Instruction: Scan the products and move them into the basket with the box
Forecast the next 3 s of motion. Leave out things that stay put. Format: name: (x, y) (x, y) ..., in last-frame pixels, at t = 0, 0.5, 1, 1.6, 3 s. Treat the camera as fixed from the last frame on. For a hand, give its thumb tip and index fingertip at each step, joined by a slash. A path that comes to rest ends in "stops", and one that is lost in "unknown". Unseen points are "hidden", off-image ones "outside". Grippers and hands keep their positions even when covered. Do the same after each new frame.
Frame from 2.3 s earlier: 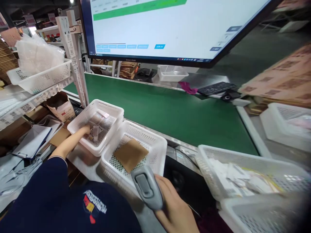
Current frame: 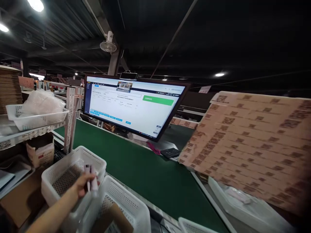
pair of pale pink product tubes: (91, 178) (131, 229) outside outside outside
left hand: (96, 175)/(93, 174) (136, 227)/(132, 228) outside/(129, 215) outside/(118, 225) (121, 224)/(122, 211)

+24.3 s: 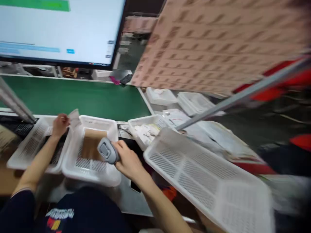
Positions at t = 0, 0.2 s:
white printed shipping label: (74, 118) (88, 128)
left hand: (69, 120)/(66, 119) (85, 124)/(79, 125)

